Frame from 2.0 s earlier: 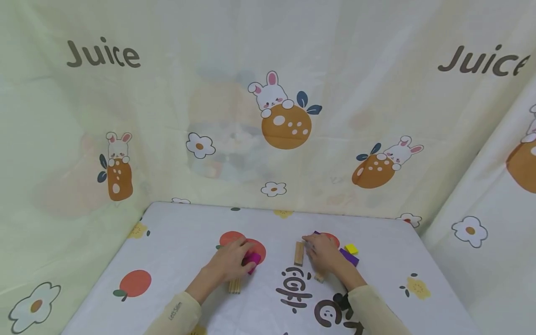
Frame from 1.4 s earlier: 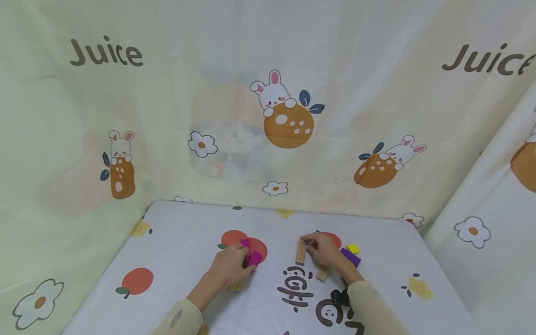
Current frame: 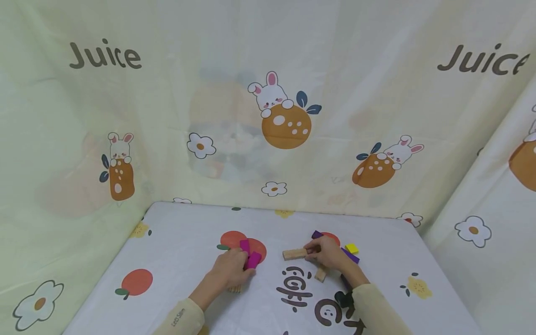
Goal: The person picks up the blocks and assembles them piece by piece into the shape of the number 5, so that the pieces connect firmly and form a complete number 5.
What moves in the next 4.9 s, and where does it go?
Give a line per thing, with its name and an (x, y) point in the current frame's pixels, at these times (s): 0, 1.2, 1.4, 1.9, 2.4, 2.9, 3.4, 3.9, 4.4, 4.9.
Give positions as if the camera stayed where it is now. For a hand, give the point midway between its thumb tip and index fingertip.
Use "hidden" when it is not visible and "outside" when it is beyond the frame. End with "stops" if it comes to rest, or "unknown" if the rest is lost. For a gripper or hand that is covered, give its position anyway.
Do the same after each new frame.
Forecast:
magenta rectangular block: (254, 261) (269, 257) (269, 258) (269, 258) (273, 255) (276, 253) stops
left hand: (258, 267) (274, 263) (272, 254) (276, 253) (280, 252) (282, 249) stops

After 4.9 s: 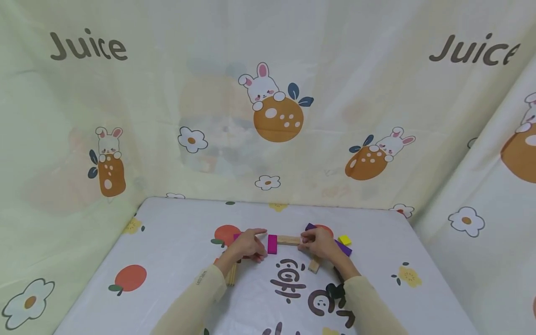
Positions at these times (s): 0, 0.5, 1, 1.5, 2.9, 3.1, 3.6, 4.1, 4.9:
magenta rectangular block: (237, 236) (237, 236) (237, 236) (239, 243) (238, 238) (239, 240) (249, 249) (258, 265) (266, 276)
plain wooden block: (315, 264) (315, 264) (315, 264) (317, 262) (313, 261) (313, 260) (311, 257) (304, 260) (301, 262)
left hand: (276, 239) (255, 229) (242, 230) (248, 238) (247, 233) (249, 235) (260, 245) (269, 259) (275, 263)
right hand: (307, 239) (319, 240) (327, 249) (329, 253) (328, 256) (328, 256) (326, 255) (321, 258) (318, 261)

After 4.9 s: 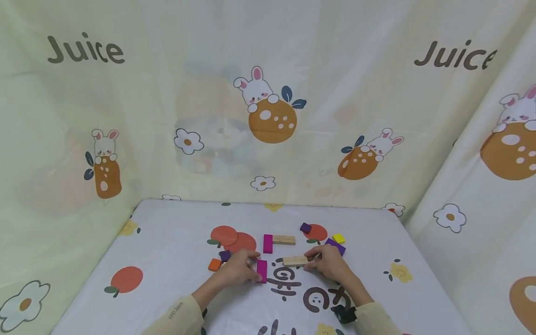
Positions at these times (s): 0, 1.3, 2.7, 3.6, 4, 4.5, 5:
magenta rectangular block: (262, 271) (264, 266) (267, 262) stops
plain wooden block: (296, 261) (294, 261) (286, 265) stops

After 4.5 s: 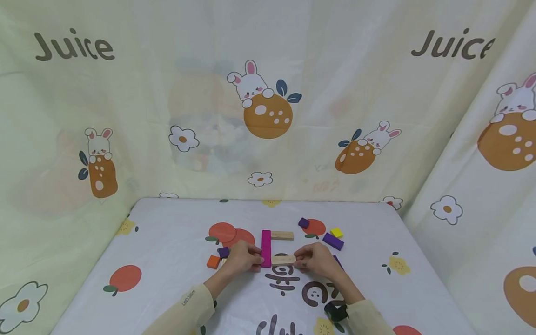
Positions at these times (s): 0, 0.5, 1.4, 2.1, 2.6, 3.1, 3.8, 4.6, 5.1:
small purple cube: (303, 222) (303, 222) (303, 222) (303, 222) (303, 222) (304, 222) (303, 223) (303, 226) (299, 235)
left hand: (272, 252) (272, 252) (270, 244) (275, 239) (278, 244) stops
right hand: (302, 257) (301, 255) (306, 251) (323, 234) (319, 225) (315, 222) (313, 221) (313, 225) (310, 233)

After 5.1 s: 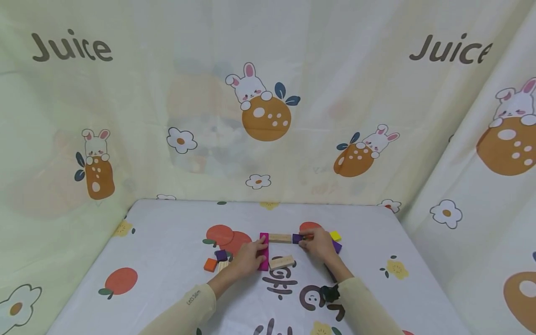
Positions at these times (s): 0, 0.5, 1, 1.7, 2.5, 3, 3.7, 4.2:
right hand: (308, 236) (307, 236) (307, 237) (322, 227) (341, 231) stops

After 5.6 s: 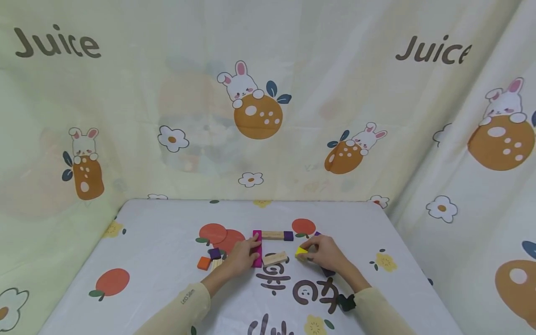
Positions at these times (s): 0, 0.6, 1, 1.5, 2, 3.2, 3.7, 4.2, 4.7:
right hand: (308, 250) (308, 251) (308, 254) (303, 254) (301, 254) (300, 253) (304, 248) (319, 250) (327, 260)

